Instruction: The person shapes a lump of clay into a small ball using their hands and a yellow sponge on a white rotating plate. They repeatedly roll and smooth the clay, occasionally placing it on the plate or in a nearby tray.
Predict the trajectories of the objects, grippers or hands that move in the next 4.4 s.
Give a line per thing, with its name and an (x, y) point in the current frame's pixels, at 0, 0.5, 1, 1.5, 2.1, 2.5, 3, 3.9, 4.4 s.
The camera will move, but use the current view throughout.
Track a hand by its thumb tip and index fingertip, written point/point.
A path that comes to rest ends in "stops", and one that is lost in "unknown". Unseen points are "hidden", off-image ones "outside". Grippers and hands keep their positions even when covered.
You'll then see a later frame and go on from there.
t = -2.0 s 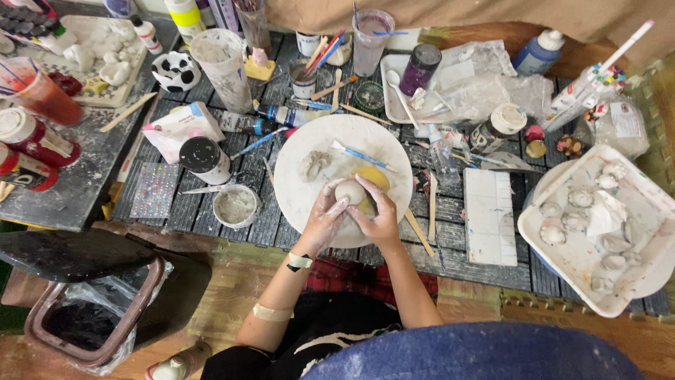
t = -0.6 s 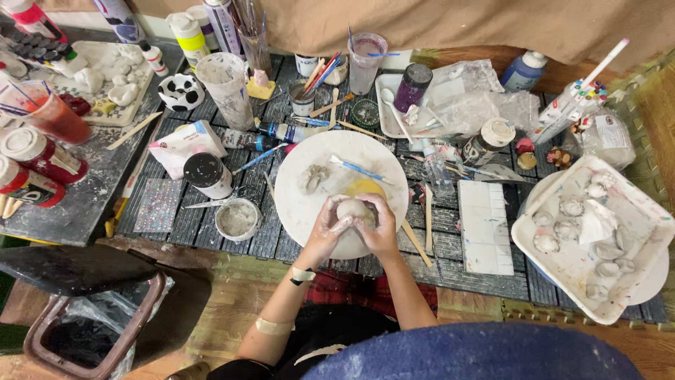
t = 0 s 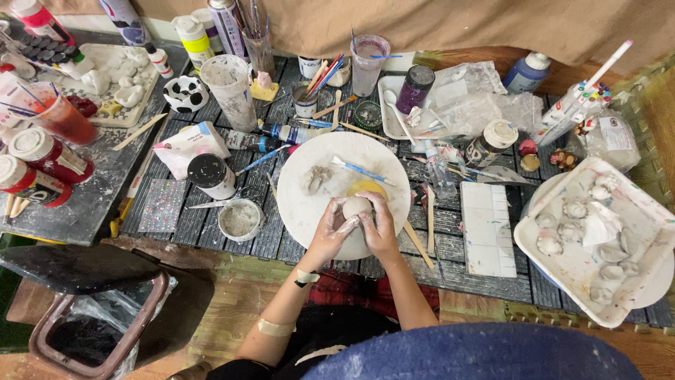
grey clay ball: (356, 209) (357, 208) (356, 208) (352, 211) (352, 213) (331, 207) (333, 212) (335, 220) (349, 212)
left hand: (358, 220)/(354, 201) (357, 219)/(354, 200) (356, 218)/(353, 199) (354, 220)/(351, 200) (353, 219)/(350, 204) (321, 205)/(330, 193) (322, 209)/(339, 196) (336, 212)/(339, 202) (350, 219)/(346, 196)
right hand: (360, 210)/(361, 194) (362, 211)/(361, 194) (362, 211)/(361, 194) (356, 213)/(355, 197) (357, 208)/(358, 195) (401, 186)/(389, 179) (328, 174)/(334, 149) (362, 198)/(352, 187) (350, 223)/(355, 198)

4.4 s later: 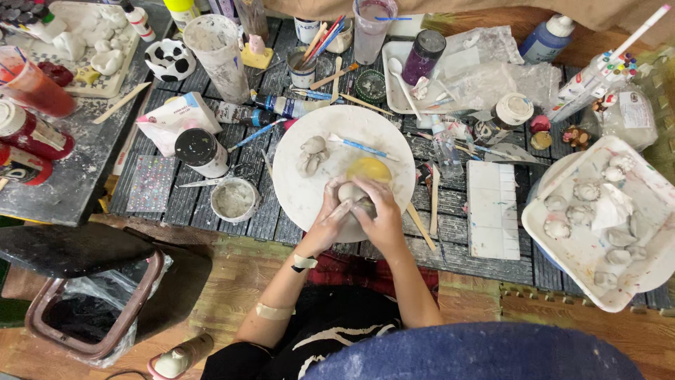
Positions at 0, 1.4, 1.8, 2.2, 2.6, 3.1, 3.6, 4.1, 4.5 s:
grey clay ball: (350, 194) (329, 207) (331, 209) (327, 209) (331, 210) (320, 211) (350, 194) (346, 198) (332, 189)
left hand: (351, 202)/(346, 176) (318, 186)/(327, 207) (319, 186)/(329, 203) (309, 184)/(334, 199) (309, 189)/(347, 195) (307, 188)/(316, 218) (345, 197)/(355, 182) (336, 191)/(353, 185) (323, 187)/(334, 176)
right hand: (351, 206)/(356, 180) (314, 152)/(318, 147) (311, 168)/(315, 161) (287, 164)/(287, 131) (278, 146)/(290, 143) (362, 177)/(347, 173) (352, 209)/(363, 185) (366, 196)/(360, 190) (355, 198)/(356, 178)

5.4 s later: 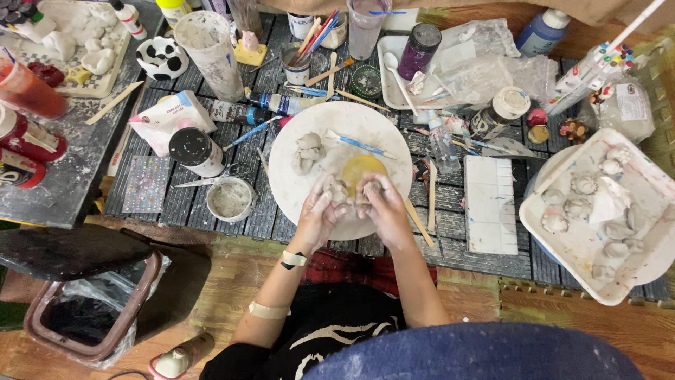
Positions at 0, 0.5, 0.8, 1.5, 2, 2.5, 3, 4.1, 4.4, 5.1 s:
grey clay ball: (335, 192) (327, 207) (333, 219) (317, 208) (375, 214) (353, 212) (332, 220) (410, 225) (400, 203) (400, 225)
left hand: (328, 193)/(332, 173) (328, 193)/(330, 204) (345, 215)/(347, 218) (299, 189)/(317, 198) (343, 207)/(378, 188) (357, 206)/(362, 183) (322, 203)/(331, 227) (356, 219)/(373, 203) (366, 225)/(376, 207) (366, 226)/(376, 212)
right hand: (366, 188)/(360, 181) (320, 134)/(312, 120) (291, 171)/(295, 145) (286, 161)/(283, 126) (379, 202)/(373, 215) (360, 233)/(368, 183) (388, 211)/(386, 184) (450, 205)/(423, 231) (411, 201)/(405, 193) (432, 208)/(410, 237)

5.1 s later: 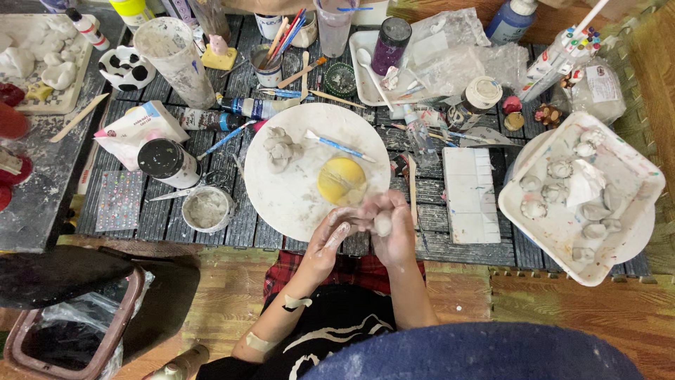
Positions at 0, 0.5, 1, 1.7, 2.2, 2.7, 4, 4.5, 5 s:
grey clay ball: (383, 223) (376, 209) (381, 226) (382, 206) (380, 218) (362, 228) (333, 228) (359, 235) (368, 220)
left hand: (349, 226)/(358, 212) (353, 232)/(356, 211) (346, 231)/(343, 208) (350, 230)/(352, 212) (328, 220)/(337, 210) (325, 220)/(346, 177) (310, 235)/(341, 173) (336, 242)/(348, 183) (348, 212)/(361, 175)
right hand: (414, 203)/(393, 234) (398, 203)/(379, 193) (404, 202)/(381, 212) (391, 198)/(375, 187) (402, 196)/(384, 205) (382, 223)/(380, 161) (313, 244)/(323, 176) (371, 257)/(399, 175) (376, 237)/(403, 164)

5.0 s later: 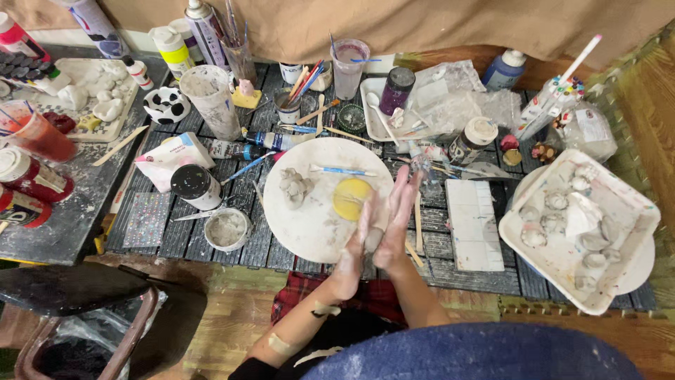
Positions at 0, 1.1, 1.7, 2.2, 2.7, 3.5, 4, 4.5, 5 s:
grey clay ball: (373, 240) hidden hidden (346, 220) (367, 233) (362, 240) (359, 245) (372, 247) (374, 241)
left hand: (355, 231)/(368, 200) (386, 219)/(397, 178) (357, 214)/(376, 180) (358, 233)/(351, 203) (325, 228)/(327, 185) (354, 235)/(362, 203) (346, 227)/(361, 203) (369, 238)/(369, 203) (361, 223)/(375, 194)
right hand: (381, 254)/(405, 189) (373, 269)/(421, 187) (333, 262)/(360, 199) (382, 205)/(374, 181) (348, 233)/(357, 213) (345, 233)/(351, 190) (358, 245)/(360, 193) (364, 268)/(396, 196) (375, 256)/(400, 192)

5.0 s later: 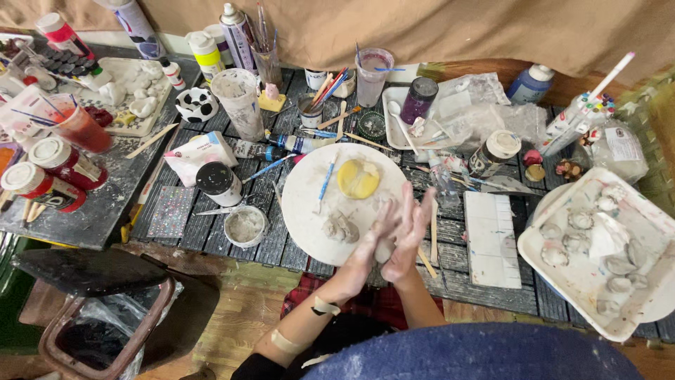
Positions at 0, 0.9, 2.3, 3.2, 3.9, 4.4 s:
grey clay ball: (384, 249) (379, 246) (366, 244) (377, 235) (380, 241) (378, 243)
left hand: (372, 231)/(387, 204) (372, 238)/(370, 204) (307, 213)/(357, 175) (387, 243)/(377, 218) (380, 251)/(379, 227) (383, 255)/(381, 231)
right hand: (384, 264)/(412, 202) (375, 245)/(387, 188) (346, 272)/(347, 224) (376, 243)/(380, 216) (373, 246)/(374, 228) (392, 234)/(378, 227)

